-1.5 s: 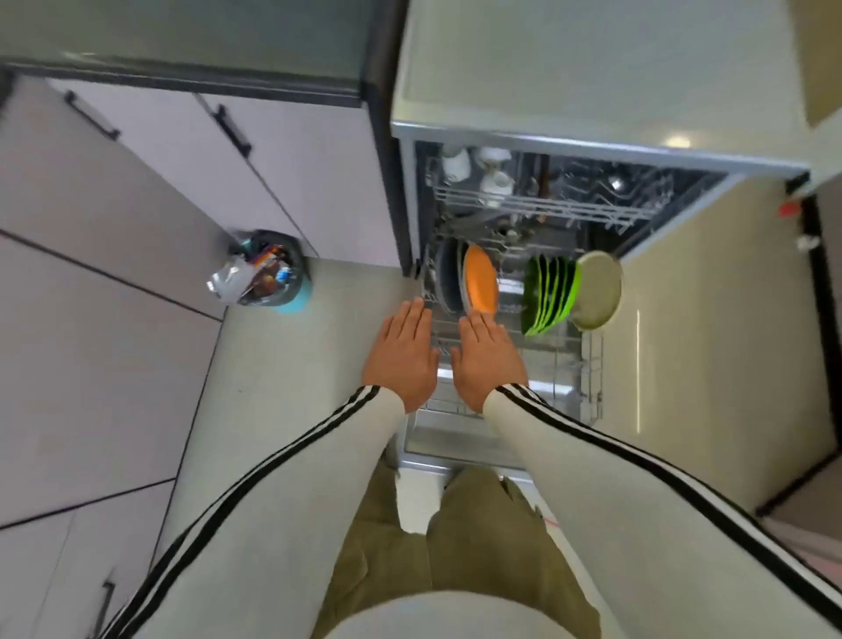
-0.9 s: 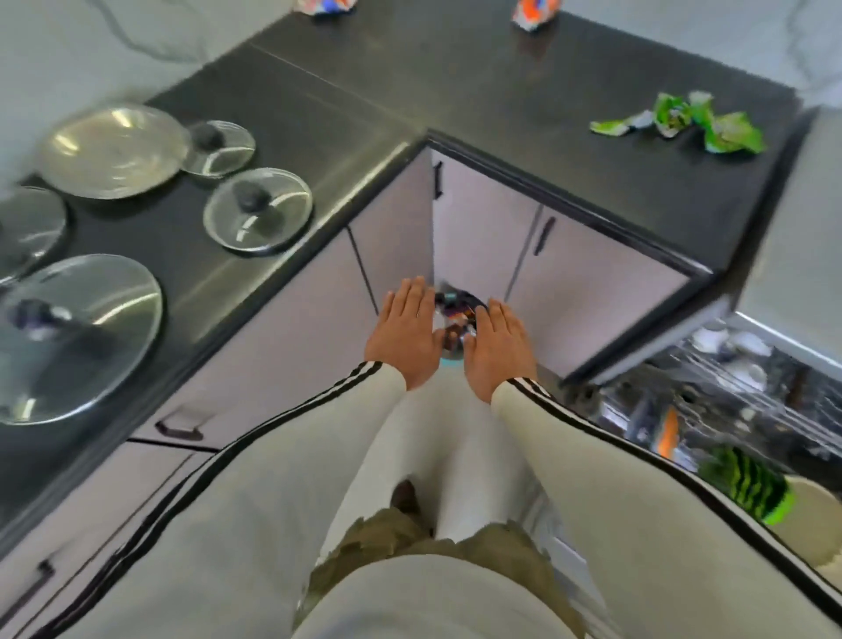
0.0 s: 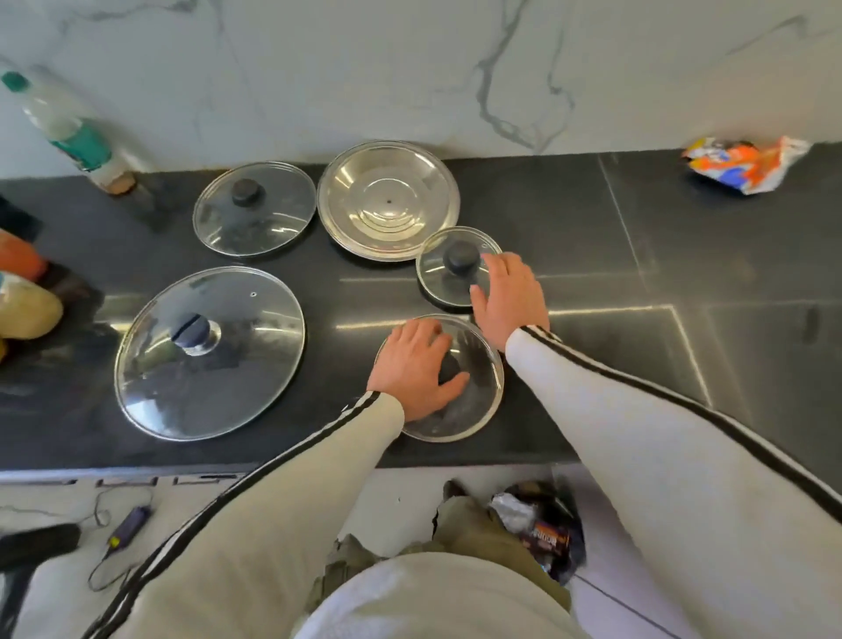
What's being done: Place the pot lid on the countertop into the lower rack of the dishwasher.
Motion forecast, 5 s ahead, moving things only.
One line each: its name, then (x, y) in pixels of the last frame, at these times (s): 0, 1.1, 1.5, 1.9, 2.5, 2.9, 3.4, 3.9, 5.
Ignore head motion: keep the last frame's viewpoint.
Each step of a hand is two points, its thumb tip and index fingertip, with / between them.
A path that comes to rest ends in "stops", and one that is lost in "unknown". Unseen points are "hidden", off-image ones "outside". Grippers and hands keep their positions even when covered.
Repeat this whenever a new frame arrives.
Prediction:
small glass lid: (459, 266) (565, 377) outside outside outside outside outside outside outside
medium-small glass lid: (438, 377) (406, 468) outside outside outside outside outside outside outside
left hand: (467, 372)/(446, 348) (451, 442)/(440, 420) outside outside outside outside outside outside outside
right hand: (476, 285)/(488, 254) (570, 398)/(562, 362) outside outside outside outside outside outside outside

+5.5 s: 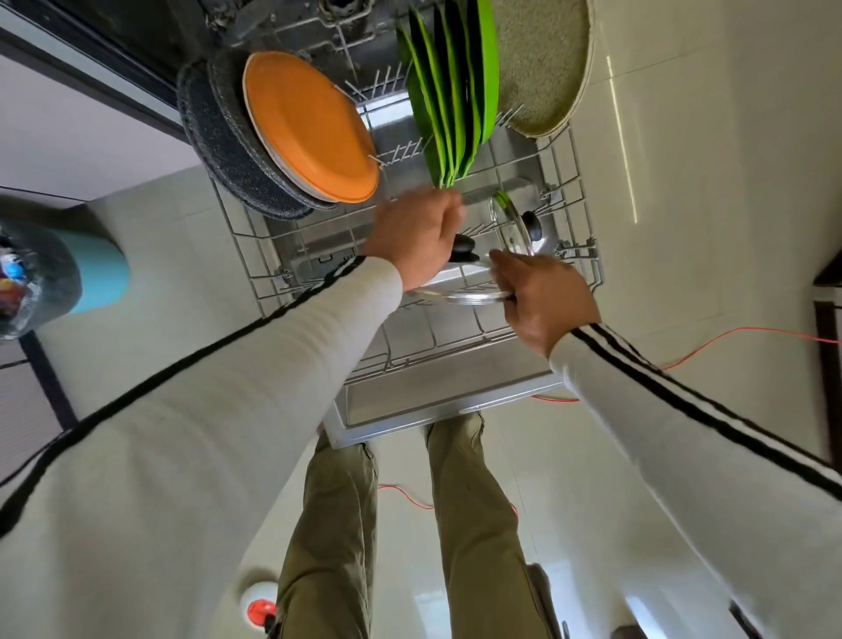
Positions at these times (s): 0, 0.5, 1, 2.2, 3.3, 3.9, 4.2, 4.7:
medium-small glass lid: (458, 279) (493, 248) (459, 235) (471, 245) stops
left hand: (459, 203)/(456, 214) (393, 305)/(376, 267) (385, 313)/(373, 271) outside unknown
right hand: (508, 284)/(496, 266) (512, 291)/(515, 275) (480, 275)/(502, 274) outside unknown

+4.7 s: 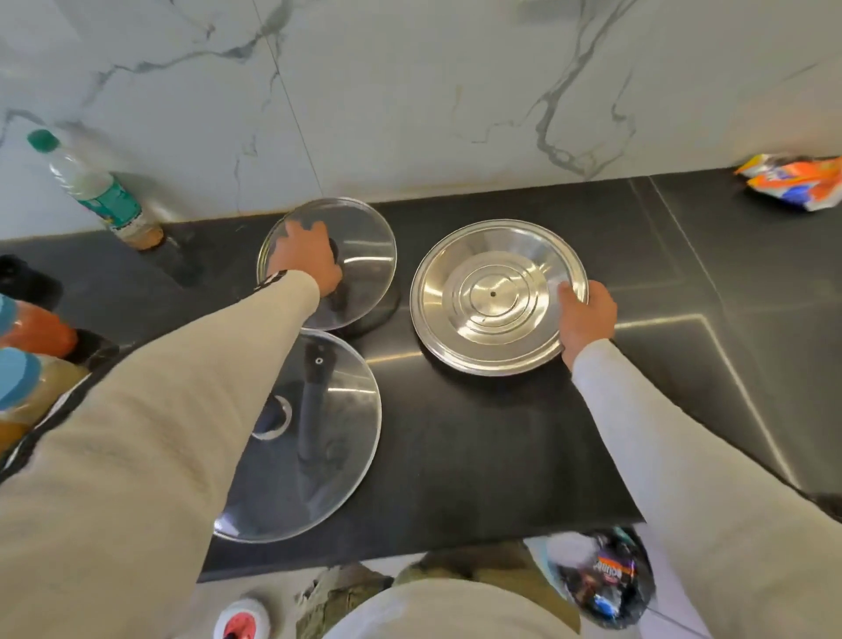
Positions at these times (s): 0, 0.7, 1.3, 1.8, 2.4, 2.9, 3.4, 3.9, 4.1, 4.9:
medium glass lid: (328, 264) outside outside outside outside outside outside outside outside outside
steel lid: (497, 296) outside outside outside outside outside outside outside stops
left hand: (328, 265)/(315, 237) outside outside outside outside outside outside outside outside outside
right hand: (561, 282)/(564, 284) outside outside outside outside outside outside outside outside outside

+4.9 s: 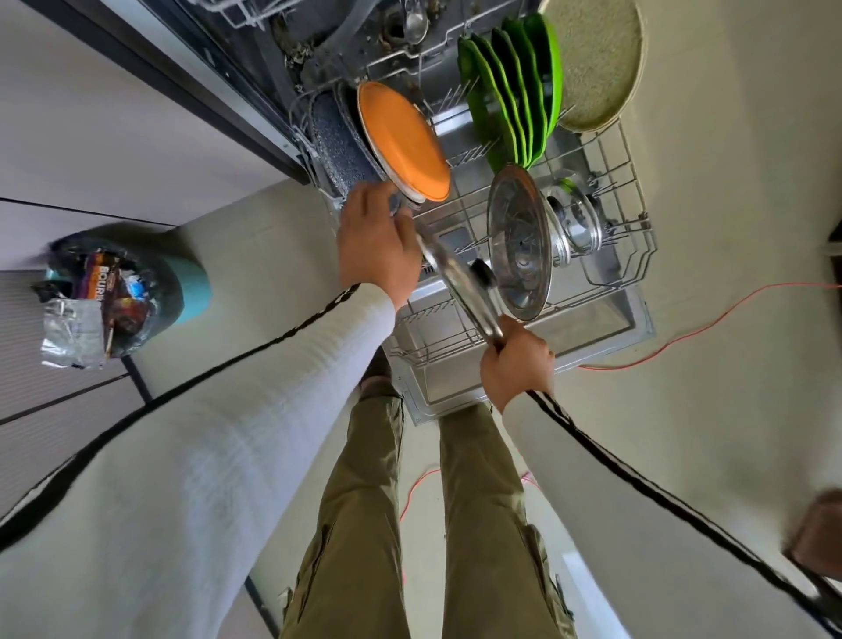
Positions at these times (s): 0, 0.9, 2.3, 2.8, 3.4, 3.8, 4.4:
medium glass lid: (455, 278) (483, 274) (464, 236) stops
left hand: (400, 209)/(392, 190) (395, 334)/(388, 283) (391, 336)/(387, 301) (382, 344)/(370, 296) outside outside outside
right hand: (494, 343)/(491, 336) (495, 336)/(505, 313) (470, 291)/(494, 289) (445, 333)/(460, 276) outside outside outside

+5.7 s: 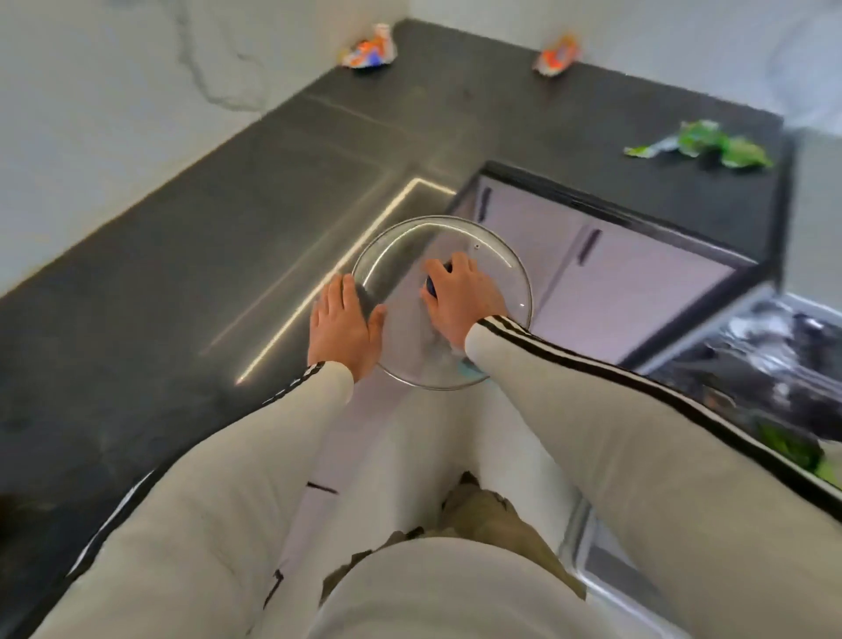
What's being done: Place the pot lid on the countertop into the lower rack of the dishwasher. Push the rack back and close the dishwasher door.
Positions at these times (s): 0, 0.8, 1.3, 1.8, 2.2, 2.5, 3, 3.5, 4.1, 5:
large glass lid: (441, 302) (689, 502) (674, 509) (665, 502) (660, 489) (667, 485) (665, 472) (661, 467) (717, 369) (717, 369)
lower wire dishwasher rack: (750, 455) (750, 455) (750, 455) (750, 455) (750, 455) (750, 455) (750, 455) (750, 455) (750, 455) (748, 505)
left hand: (377, 306)/(345, 279) (678, 437)/(667, 405) (642, 429)/(635, 409) (651, 461)/(649, 438) (697, 445)/(680, 439) (712, 456)/(696, 445) (701, 455)/(683, 436) (689, 460)/(667, 433) (706, 520)/(717, 489) (725, 617)/(729, 572)
right hand: (427, 288)/(431, 269) (744, 501)/(754, 481) (723, 507)/(723, 489) (710, 502)/(714, 491) (707, 491)/(710, 479) (715, 477)/(719, 481) (704, 500)/(701, 500) (715, 501)/(716, 497) (739, 542)/(737, 525) outside/(780, 605)

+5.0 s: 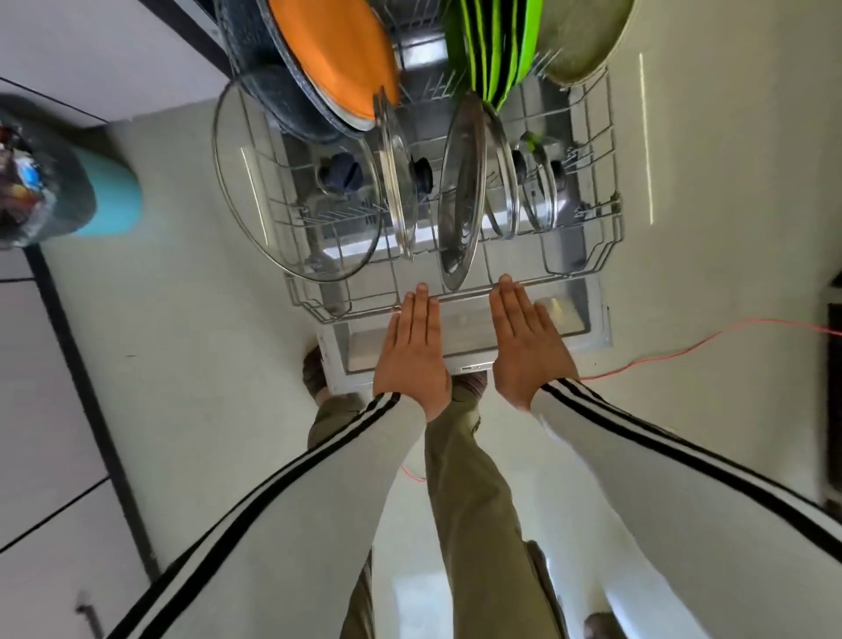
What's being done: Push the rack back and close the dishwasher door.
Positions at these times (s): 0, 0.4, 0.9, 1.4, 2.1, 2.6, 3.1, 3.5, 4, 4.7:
lower wire dishwasher rack: (432, 152) (424, 117) (413, 29) outside outside outside outside stops
left hand: (442, 359)/(428, 296) (434, 320)/(420, 259) (425, 239)/(400, 153) (402, 152)/(385, 57) (390, 39)/outside (386, 17)/outside (399, 134)/(363, 40) (406, 291)/(367, 221) (427, 458)/(398, 402) (444, 493)/(418, 454)
right hand: (506, 347)/(505, 287) (483, 311)/(500, 248) (470, 221)/(477, 145) (455, 131)/(462, 47) outside outside (462, 59)/outside (477, 258)/(472, 184) (501, 448)/(505, 382) (523, 478)/(525, 421)

